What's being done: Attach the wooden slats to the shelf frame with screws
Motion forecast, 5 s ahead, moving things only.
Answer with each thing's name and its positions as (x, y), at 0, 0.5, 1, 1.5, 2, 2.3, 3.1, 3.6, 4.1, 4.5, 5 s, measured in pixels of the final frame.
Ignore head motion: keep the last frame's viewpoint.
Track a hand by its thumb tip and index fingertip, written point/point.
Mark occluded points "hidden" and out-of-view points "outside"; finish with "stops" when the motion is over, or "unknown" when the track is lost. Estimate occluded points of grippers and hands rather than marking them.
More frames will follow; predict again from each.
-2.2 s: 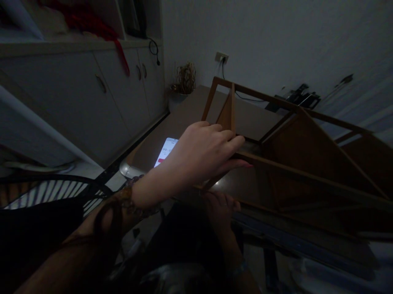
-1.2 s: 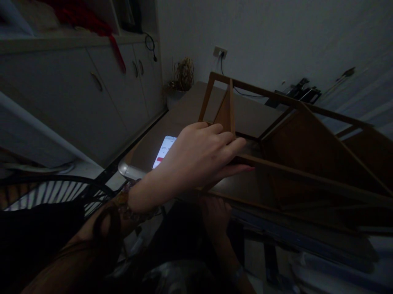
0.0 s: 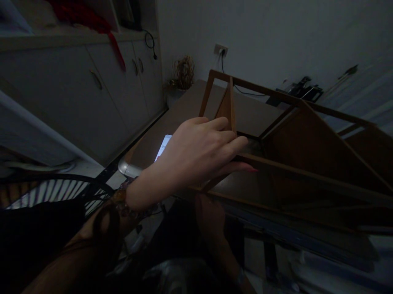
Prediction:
small metal hex key: hidden hidden hidden hidden (204, 194) (203, 197) (201, 198) (198, 198) (197, 196) (196, 195) (199, 195)
left hand: (254, 171)/(232, 149) (253, 170)/(234, 150) (187, 197)/(182, 203) (194, 200)/(197, 196) (198, 200)/(203, 198) (197, 204)/(196, 205) (201, 200)/(201, 213) (198, 201)/(201, 204) (194, 200)/(196, 198) (192, 196)/(194, 198) (190, 196)/(190, 194)
right hand: (200, 198)/(197, 202) (198, 194)/(189, 197) (198, 197)/(183, 197) (199, 197)/(188, 198) (209, 197)/(206, 204) (212, 198)/(207, 204) (206, 205)/(204, 203) (200, 208)/(197, 208) (191, 202)/(187, 205) (194, 198)/(190, 214) (198, 195)/(191, 212)

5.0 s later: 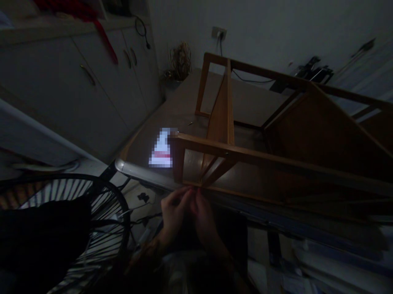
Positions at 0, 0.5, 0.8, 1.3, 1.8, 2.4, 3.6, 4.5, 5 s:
left hand: (190, 192)/(190, 190) (202, 197)/(207, 193) (204, 198)/(207, 192) (202, 195)/(204, 197) (201, 195)/(203, 198) (199, 196)/(200, 197) (192, 199)/(198, 196) (219, 166)/(218, 155) (280, 157)/(237, 153)
right hand: (199, 190)/(193, 208) (211, 195)/(209, 203) (213, 193)/(208, 200) (212, 195)/(207, 202) (206, 202)/(206, 206) (203, 200)/(200, 196) (197, 199)/(193, 199) (196, 190)/(187, 201) (198, 190)/(186, 203)

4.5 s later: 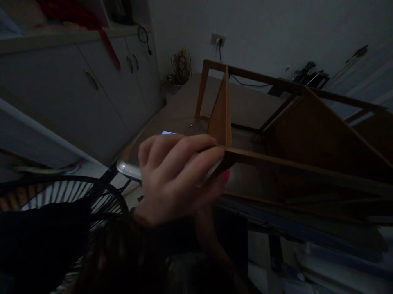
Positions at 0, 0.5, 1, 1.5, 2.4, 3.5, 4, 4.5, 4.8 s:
left hand: (218, 166)/(217, 155) (274, 157)/(235, 154) (240, 166)/(221, 155) (199, 199)/(201, 194) (202, 203)/(206, 199) (200, 200)/(203, 204) (195, 200)/(197, 199) (187, 197)/(188, 195) (192, 195)/(194, 193)

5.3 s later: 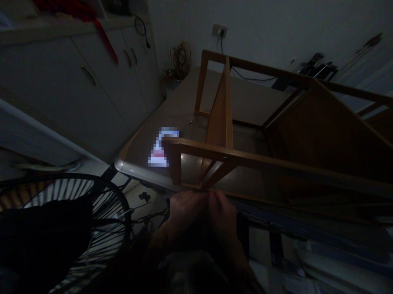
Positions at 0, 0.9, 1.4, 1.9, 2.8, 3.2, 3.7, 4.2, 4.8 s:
left hand: (205, 199)/(207, 197) (200, 198)/(203, 201) (197, 198)/(200, 197) (194, 196)/(194, 194) (191, 193)/(193, 190) (200, 196)/(202, 192) (203, 201)/(204, 196) (201, 199)/(205, 196) (203, 197)/(206, 197)
right hand: (212, 195)/(209, 203) (210, 198)/(207, 198) (198, 204)/(196, 200) (194, 198)/(190, 201) (195, 192)/(188, 200) (207, 198)/(204, 202) (213, 195)/(207, 201) (212, 196)/(206, 201) (207, 200)/(202, 202)

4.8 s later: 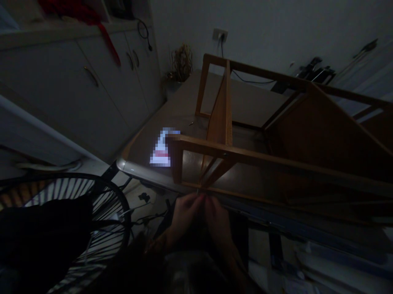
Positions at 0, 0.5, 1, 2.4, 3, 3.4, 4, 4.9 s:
left hand: (203, 197)/(205, 197) (202, 197)/(204, 198) (197, 196)/(199, 194) (196, 192)/(198, 195) (198, 191)/(198, 200) (194, 194)/(196, 196) (197, 193)/(199, 195) (199, 192)/(200, 194)
right hand: (207, 200)/(202, 202) (204, 202)/(200, 198) (194, 200)/(189, 199) (196, 199)/(191, 198) (197, 200)/(192, 200) stops

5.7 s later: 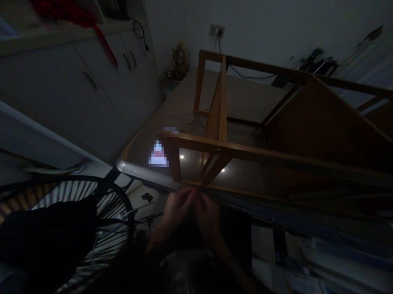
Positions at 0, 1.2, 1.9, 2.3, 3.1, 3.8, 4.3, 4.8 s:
right hand: (196, 195)/(191, 196) (201, 193)/(198, 192) (203, 197)/(200, 196) (199, 198)/(197, 197) (195, 194)/(192, 196) (196, 192)/(192, 195) (201, 193)/(198, 198) (202, 193)/(199, 199)

